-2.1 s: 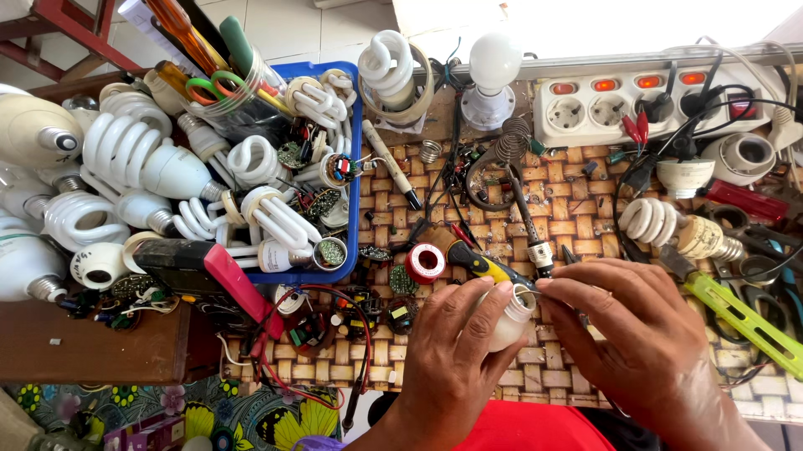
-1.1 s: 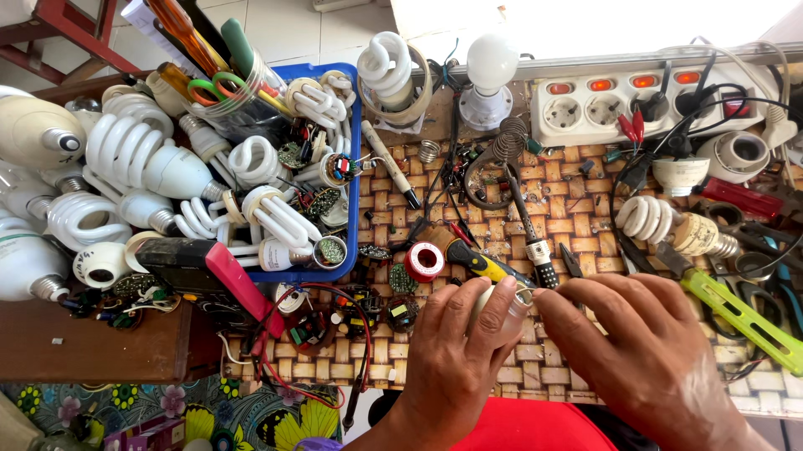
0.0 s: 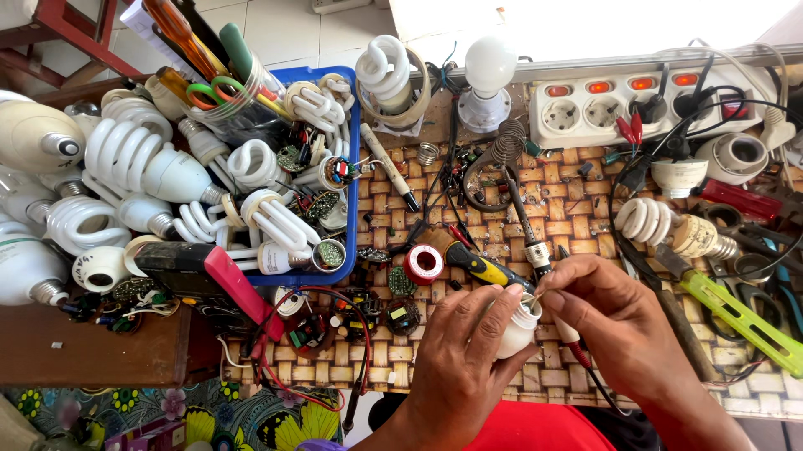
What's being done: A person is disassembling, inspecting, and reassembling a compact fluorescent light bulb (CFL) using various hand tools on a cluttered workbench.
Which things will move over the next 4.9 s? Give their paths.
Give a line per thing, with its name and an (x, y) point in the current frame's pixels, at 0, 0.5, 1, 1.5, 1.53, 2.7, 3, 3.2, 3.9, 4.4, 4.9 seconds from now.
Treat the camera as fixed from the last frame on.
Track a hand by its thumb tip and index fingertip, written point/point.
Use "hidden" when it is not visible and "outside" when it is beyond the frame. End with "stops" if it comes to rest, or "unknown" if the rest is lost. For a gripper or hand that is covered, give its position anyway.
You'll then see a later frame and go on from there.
left hand: (540, 343)/(516, 291) (543, 337)/(532, 293) (546, 338)/(534, 298) (541, 335)/(529, 297) (540, 334)/(529, 296) (547, 336)/(536, 296) (551, 332)/(537, 299) (542, 328)/(538, 304) (539, 332)/(537, 303) (547, 337)/(540, 293) (562, 342)/(547, 298)
right hand: (550, 297)/(549, 291) (556, 299)/(550, 293) (560, 311)/(561, 292) (556, 295)/(552, 281) (556, 295)/(551, 282) (562, 297)/(554, 285) (563, 302)/(566, 275) (563, 304)/(543, 279) (562, 296)/(547, 294) (561, 307)/(565, 300) (566, 329)/(560, 310)

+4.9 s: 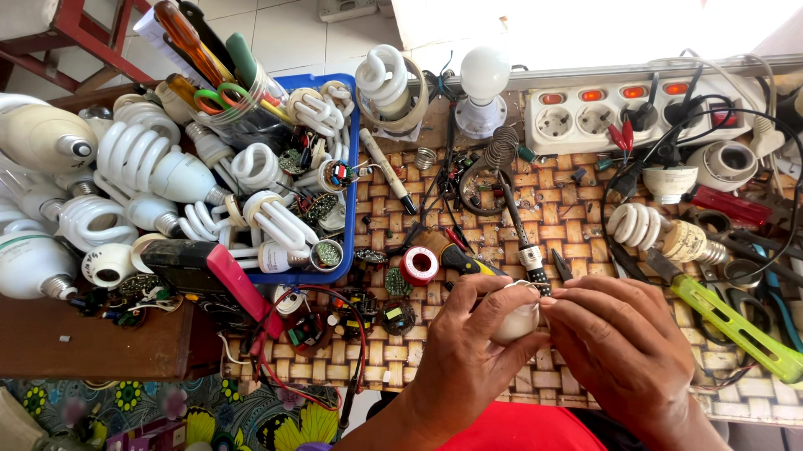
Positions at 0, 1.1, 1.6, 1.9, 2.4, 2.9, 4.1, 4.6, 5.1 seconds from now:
white CFL bulb with straight U-tubes: (514, 319) (511, 318) (511, 326) (510, 320) (499, 329) (504, 349) (481, 358) (484, 360) (481, 367)
left hand: (548, 338)/(534, 295) (551, 339)/(525, 296) (554, 356)/(528, 305) (530, 324)/(529, 305) (524, 323)/(519, 320) (536, 347)/(531, 344) (515, 345)/(513, 336) (516, 348)/(515, 342) (513, 351)/(510, 344)
right hand: (551, 325)/(546, 307) (539, 334)/(542, 307) (546, 320)/(549, 318) (541, 338)/(541, 317) (569, 340)/(563, 324) (554, 333)/(550, 321) (546, 338)/(541, 336) (543, 350)/(542, 334) (538, 354)/(540, 355)

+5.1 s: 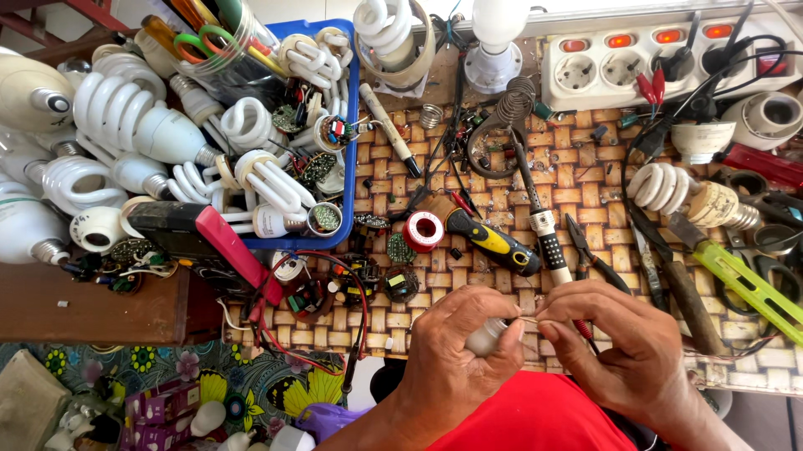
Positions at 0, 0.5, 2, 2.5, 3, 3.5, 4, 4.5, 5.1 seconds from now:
white CFL bulb with straight U-tubes: (484, 338) (483, 309) (491, 295) (490, 301) (486, 300) (504, 295) (554, 285) (617, 239) (614, 251)
lime green utility knife: (748, 286) (748, 286) (557, 301) (557, 302) (556, 303) (608, 298) (710, 242) (780, 266) (780, 266)
red lighter: (763, 167) (763, 167) (763, 167) (763, 167) (763, 167) (763, 167) (763, 167) (753, 154) (731, 248)
left hand: (519, 323)/(516, 315) (520, 300)/(519, 288) (528, 279)/(525, 268) (526, 288)/(524, 275) (520, 289)/(520, 274) (541, 283)/(544, 276) (598, 282)/(598, 277) (660, 234)/(658, 230) (661, 245)/(663, 234)
right hand: (546, 326)/(548, 326) (568, 313)/(573, 309) (560, 326)/(564, 280) (562, 324)/(557, 280) (558, 327)/(552, 280) (591, 326)/(593, 276) (678, 272)/(699, 224) (795, 147)/(771, 156) (667, 258)/(666, 239)

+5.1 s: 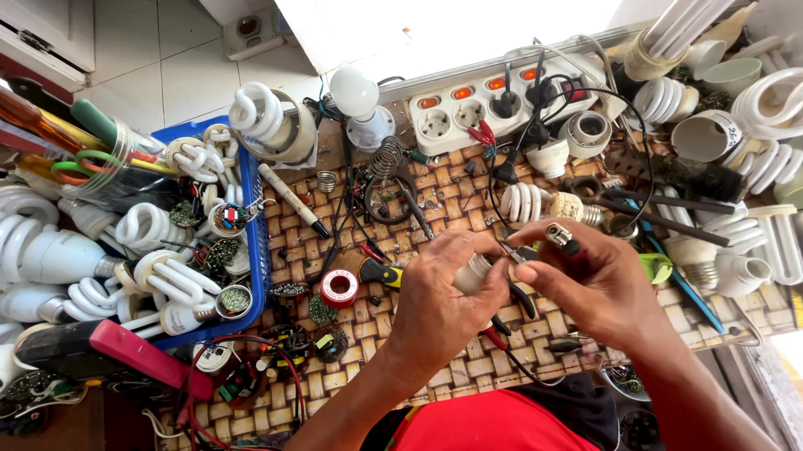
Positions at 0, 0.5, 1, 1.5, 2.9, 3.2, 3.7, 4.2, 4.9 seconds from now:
white CFL bulb with straight U-tubes: (470, 276) (463, 289) (444, 288) (438, 298) stops
red lighter: (567, 248) (545, 239) (504, 248) (504, 278) (499, 281) (499, 284) (497, 283) (498, 281) (493, 279)
left hand: (503, 262)/(501, 253) (497, 284)/(488, 266) (478, 279)/(470, 269) (472, 286)/(467, 277) (473, 293)/(465, 280) (470, 292)/(463, 282) stops
right hand: (517, 270)/(516, 253) (503, 250)/(509, 268) (499, 257)/(479, 243) (501, 244)/(487, 282) (491, 255)/(497, 297) (495, 258)/(503, 296) (493, 256)/(494, 294) stops

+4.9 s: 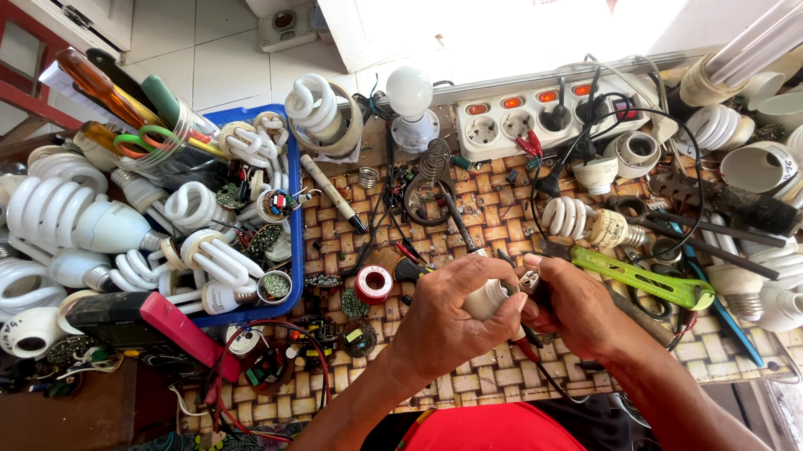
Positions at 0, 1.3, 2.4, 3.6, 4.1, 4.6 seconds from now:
white CFL bulb with straight U-tubes: (484, 299) (483, 300) (489, 307) (462, 346) (469, 349) (527, 330)
red lighter: (534, 287) (534, 287) (556, 302) (661, 200) stops
left hand: (519, 298)/(512, 285) (518, 298)/(511, 285) (523, 305)/(524, 290) (500, 341)/(496, 334) (506, 352)/(504, 345) (559, 301)/(555, 293)
right hand: (533, 262)/(531, 297) (529, 262)/(529, 303) (539, 290)/(535, 286) (520, 329)/(514, 313) (542, 334)/(522, 322) (785, 233)/(776, 232)

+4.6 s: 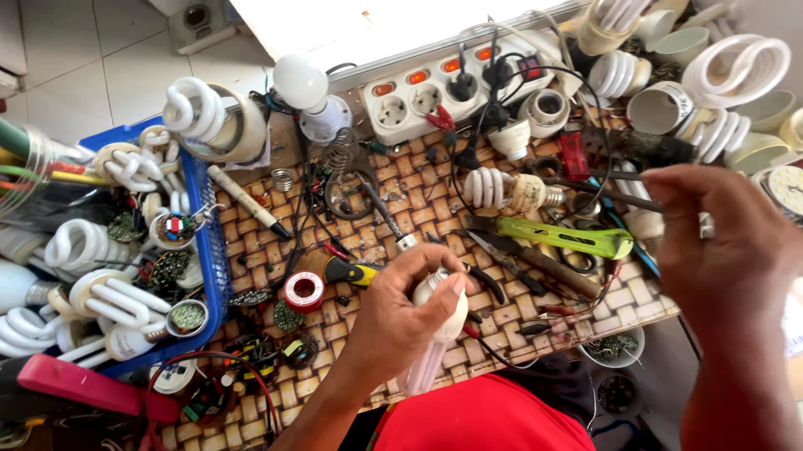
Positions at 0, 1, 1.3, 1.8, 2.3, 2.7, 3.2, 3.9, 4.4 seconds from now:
white CFL bulb with straight U-tubes: (438, 319) (480, 290) (436, 330) (410, 372) (398, 364) (383, 366) (391, 375) (441, 344) (443, 345)
metal bulb screw base: hidden (567, 239) (506, 259) (440, 276) (429, 257) (437, 241) (415, 258) (436, 246) (436, 244)
left hand: (463, 285)/(461, 276) (495, 252)/(494, 244) (450, 293)/(451, 283) (406, 320)/(414, 309) (394, 310)/(400, 299) (379, 317)/(386, 304) (387, 327)/(396, 311) (415, 276)/(441, 284) (419, 273)/(452, 281)
right hand: (666, 177)/(657, 178) (591, 240)/(553, 213) (529, 260)/(502, 249) (457, 286)/(431, 257) (445, 268)/(418, 240) (452, 250)/(430, 220) (433, 264)/(405, 241) (452, 243)/(423, 232) (453, 243)/(424, 233)

